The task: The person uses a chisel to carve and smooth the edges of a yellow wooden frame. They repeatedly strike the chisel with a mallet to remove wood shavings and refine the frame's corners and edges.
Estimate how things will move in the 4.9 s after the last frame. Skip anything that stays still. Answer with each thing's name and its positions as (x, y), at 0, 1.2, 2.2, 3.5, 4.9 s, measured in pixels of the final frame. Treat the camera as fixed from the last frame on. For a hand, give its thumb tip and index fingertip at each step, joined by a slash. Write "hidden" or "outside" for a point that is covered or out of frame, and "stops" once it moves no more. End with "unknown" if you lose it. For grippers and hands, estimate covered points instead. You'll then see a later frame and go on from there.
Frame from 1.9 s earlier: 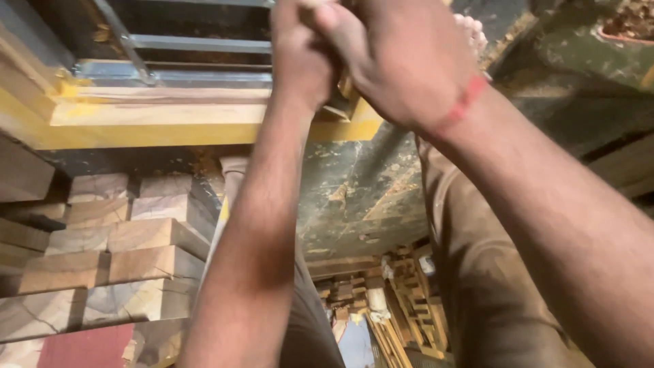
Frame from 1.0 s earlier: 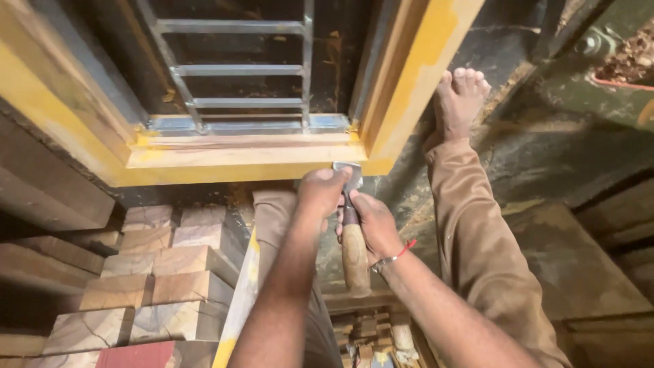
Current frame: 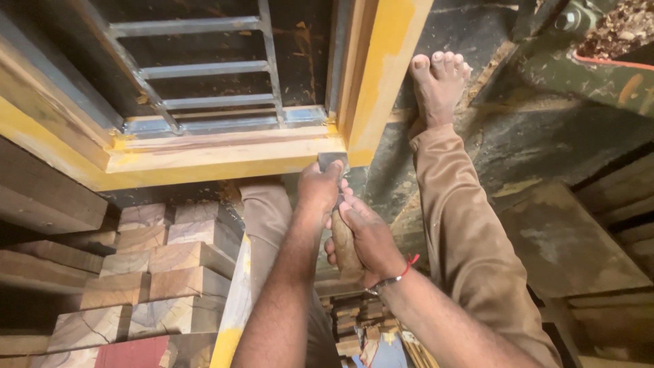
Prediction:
wide chisel with wooden handle: (339, 217) (345, 217) (340, 219) (340, 199) (375, 181)
left hand: (339, 162)/(341, 169) (342, 167)/(348, 180) (338, 172)/(346, 186) (334, 144)/(340, 161) (374, 146)/(390, 141)
right hand: (346, 205)/(330, 202) (352, 215)/(341, 222) (345, 223)/(332, 229) (344, 194)/(336, 205) (351, 215)/(356, 183)

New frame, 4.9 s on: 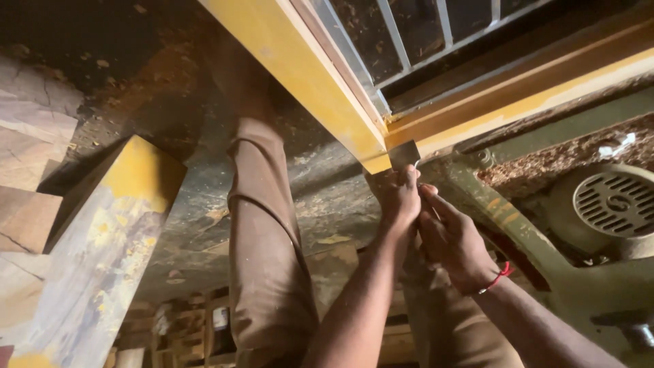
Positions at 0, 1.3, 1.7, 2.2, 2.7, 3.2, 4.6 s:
wide chisel with wooden handle: (416, 196) (414, 179) (415, 182) (417, 172) (412, 182) (419, 182) (449, 179)
left hand: (408, 166)/(411, 169) (419, 140)/(406, 154) (416, 149)/(405, 157) (416, 136)/(401, 151) (419, 145)/(404, 159) (416, 146)/(404, 158) (443, 152)/(447, 169)
right hand: (424, 217)/(420, 190) (430, 194)/(420, 160) (442, 188)/(422, 162) (444, 176)/(424, 152) (439, 190)/(420, 166) (448, 190)/(429, 164) (454, 209)/(451, 178)

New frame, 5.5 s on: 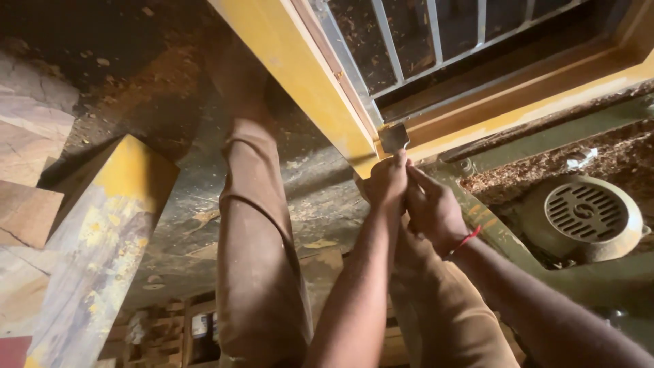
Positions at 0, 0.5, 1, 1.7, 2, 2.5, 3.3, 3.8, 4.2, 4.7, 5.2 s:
wide chisel with wooden handle: (405, 176) (466, 183) (477, 155) (362, 64) (325, 19) (342, 34) (324, 48) (322, 33) (311, 10) outside (380, 3)
left hand: (400, 149)/(407, 168) (403, 144)/(397, 144) outside outside outside outside outside outside outside outside outside
right hand: (412, 186)/(409, 165) (438, 218)/(457, 199) (444, 175)/(458, 166) (380, 104)/(383, 67) (337, 63)/(335, 19) (327, 42)/outside (344, 69)/(328, 38) (346, 50)/(324, 19) (331, 51)/(322, 4) (326, 26)/outside (382, 43)/outside

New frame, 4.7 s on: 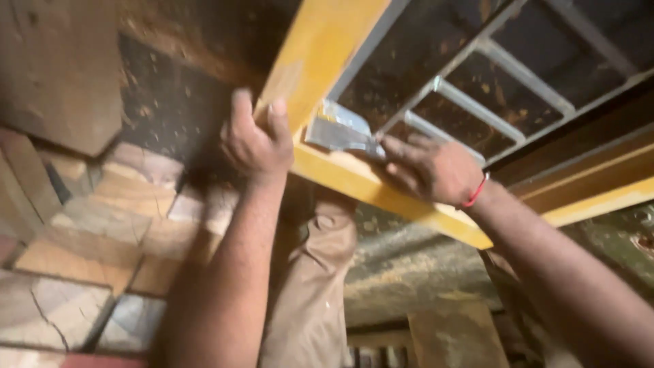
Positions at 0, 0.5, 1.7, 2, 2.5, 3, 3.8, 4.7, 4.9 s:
wide chisel with wooden handle: (376, 149) (428, 154) (403, 183) (374, 146) (395, 177) (388, 151) (564, 287) outside outside
left hand: (275, 92)/(248, 84) (273, 96)/(255, 93) (276, 121)/(253, 102) (274, 117)/(251, 95) (272, 121)/(248, 97) (268, 121)/(245, 98) (368, 165)/(363, 134) outside outside
right hand: (389, 169)/(379, 134) (435, 181)/(440, 142) (422, 207)/(405, 176) (404, 186)/(381, 152) (402, 186)/(378, 154) (406, 171)/(393, 136) (548, 291)/(565, 261) outside outside

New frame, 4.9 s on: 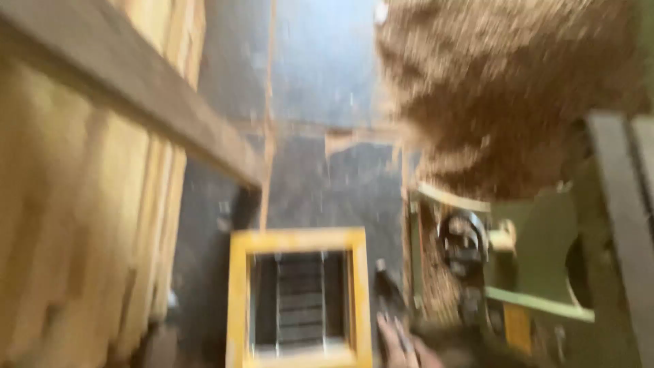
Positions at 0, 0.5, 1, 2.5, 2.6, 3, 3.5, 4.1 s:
wide chisel with wooden handle: (402, 337) (341, 267) (322, 275) (347, 324) (355, 334) (367, 336) (383, 339) (402, 342)
yellow wooden window frame with metal grille: (298, 302) (302, 266) (310, 304) (311, 331) (313, 331) (323, 329) (327, 338) (326, 336)
left hand: (319, 339)/(310, 328) (306, 331)/(302, 330) (310, 324)/(311, 329) unknown
right hand: (398, 315)/(403, 304) (349, 273)/(347, 265) (315, 282)/(315, 276) (338, 317)/(343, 316) (345, 333)/(349, 326) (374, 313)/(378, 308) (368, 319)/(371, 313) (393, 351)/(408, 358)

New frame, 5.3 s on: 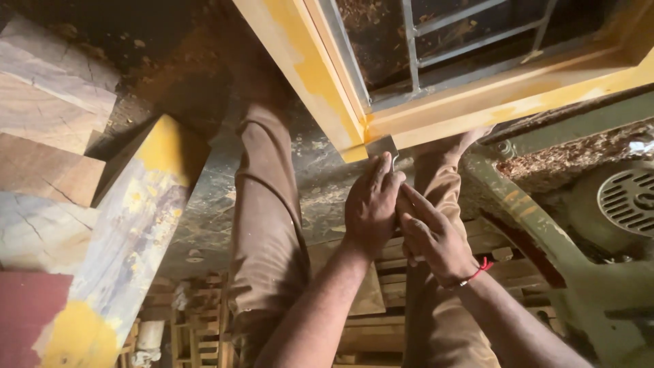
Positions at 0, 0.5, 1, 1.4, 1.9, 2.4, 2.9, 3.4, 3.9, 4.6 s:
wide chisel with wooden handle: (394, 189) (389, 189) (387, 185) (386, 180) (393, 192) (386, 192) (391, 201) (380, 190) (371, 177) (389, 195)
left hand: (394, 186)/(396, 175) (391, 179)/(390, 167) (387, 178)/(387, 168) (382, 175)/(387, 157) (383, 167)/(392, 169) (381, 162)/(393, 165) (383, 165)/(399, 165) (380, 161)/(393, 164) (377, 154)/(390, 165) (384, 162)/(395, 165)
right hand: (408, 221)/(405, 189) (399, 210)/(397, 183) (390, 209)/(393, 178) (385, 200)/(385, 169) (402, 232)/(403, 195) (390, 219)/(389, 188) (392, 210)/(385, 184) (375, 207)/(373, 180) (378, 205)/(378, 177) (390, 213)/(386, 184)

